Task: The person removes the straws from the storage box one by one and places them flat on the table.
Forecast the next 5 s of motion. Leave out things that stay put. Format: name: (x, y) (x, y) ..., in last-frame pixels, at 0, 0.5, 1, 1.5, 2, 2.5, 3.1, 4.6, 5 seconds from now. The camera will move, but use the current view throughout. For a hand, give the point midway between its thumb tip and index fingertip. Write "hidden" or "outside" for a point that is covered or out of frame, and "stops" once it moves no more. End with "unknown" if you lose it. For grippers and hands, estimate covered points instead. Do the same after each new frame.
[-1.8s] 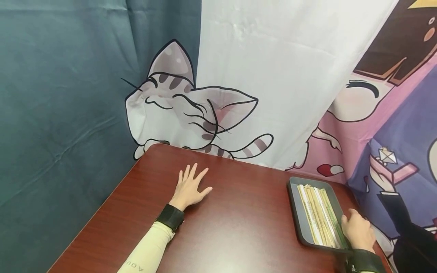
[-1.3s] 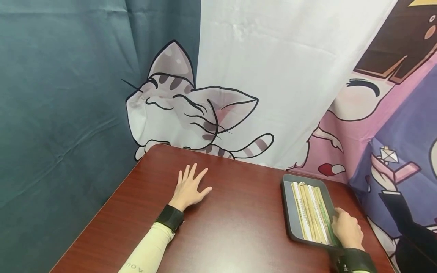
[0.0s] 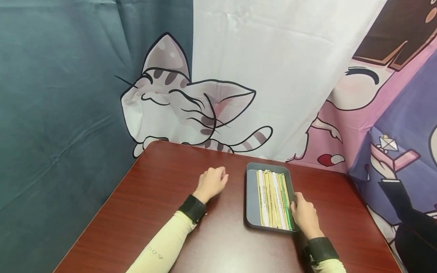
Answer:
tan paper-wrapped straw: (259, 199) (259, 199) (262, 199) (262, 199) (262, 192) (247, 177) (209, 174) (176, 183) (177, 184)
left hand: (220, 177) (259, 184) (260, 191) (259, 192) (261, 188) (243, 172) (204, 169) (172, 180) (174, 176)

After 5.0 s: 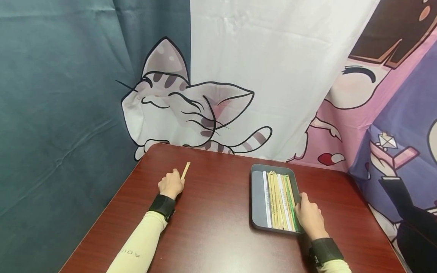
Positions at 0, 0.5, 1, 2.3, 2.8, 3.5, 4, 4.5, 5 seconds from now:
white paper-wrapped straw: (267, 199) (267, 199) (267, 199) (270, 200) (268, 199) (265, 197) (263, 184) (237, 171) (209, 170)
left hand: (175, 178) (193, 164) (228, 162) (265, 192) (265, 192) (264, 191) (260, 182) (232, 169) (204, 168)

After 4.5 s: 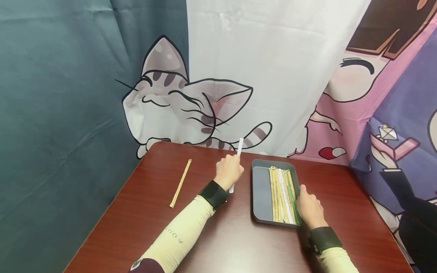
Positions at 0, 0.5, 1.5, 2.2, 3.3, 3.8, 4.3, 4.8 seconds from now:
white paper-wrapped straw: (236, 165) (209, 165) (187, 182) (186, 183) hidden (185, 183) stops
left hand: (233, 165) (205, 165) (186, 179) (182, 178) (204, 164) (243, 158) (267, 165) (279, 177)

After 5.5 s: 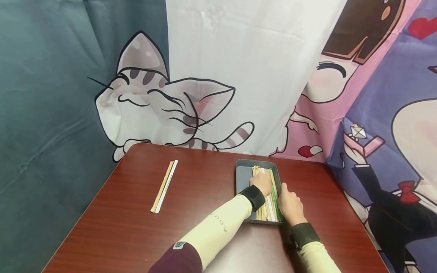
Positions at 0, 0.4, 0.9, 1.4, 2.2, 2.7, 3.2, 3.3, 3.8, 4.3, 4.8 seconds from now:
yellow paper-wrapped straw: hidden hidden (259, 193) (261, 192) (242, 171) (214, 162) (191, 171) (187, 173) (177, 182) (172, 184) (172, 185)
left hand: (262, 185) (261, 186) (259, 188) (259, 188) (238, 166) (209, 161) (185, 169) (181, 171) (171, 178) (168, 182) (168, 181)

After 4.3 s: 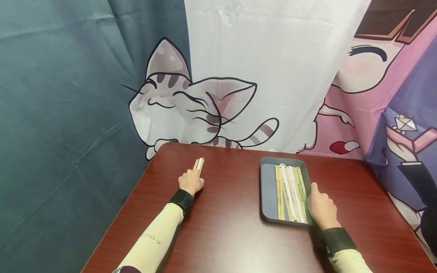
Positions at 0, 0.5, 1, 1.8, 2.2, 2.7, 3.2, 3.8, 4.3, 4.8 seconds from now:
left hand: (193, 179) (193, 178) (193, 178) (225, 160) (252, 156) (283, 165) (291, 178) (294, 190) (291, 191) (289, 184)

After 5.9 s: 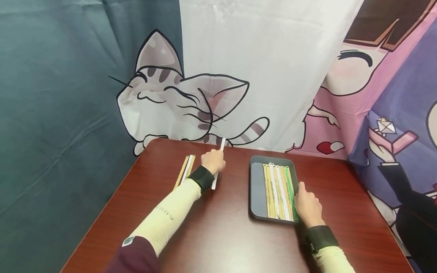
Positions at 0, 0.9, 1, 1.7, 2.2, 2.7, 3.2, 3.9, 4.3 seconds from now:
white paper-wrapped straw: (218, 164) (193, 179) stops
left hand: (216, 161) (193, 172) (192, 173) (193, 170) (220, 162) (251, 164) (270, 166) (277, 175) (278, 179)

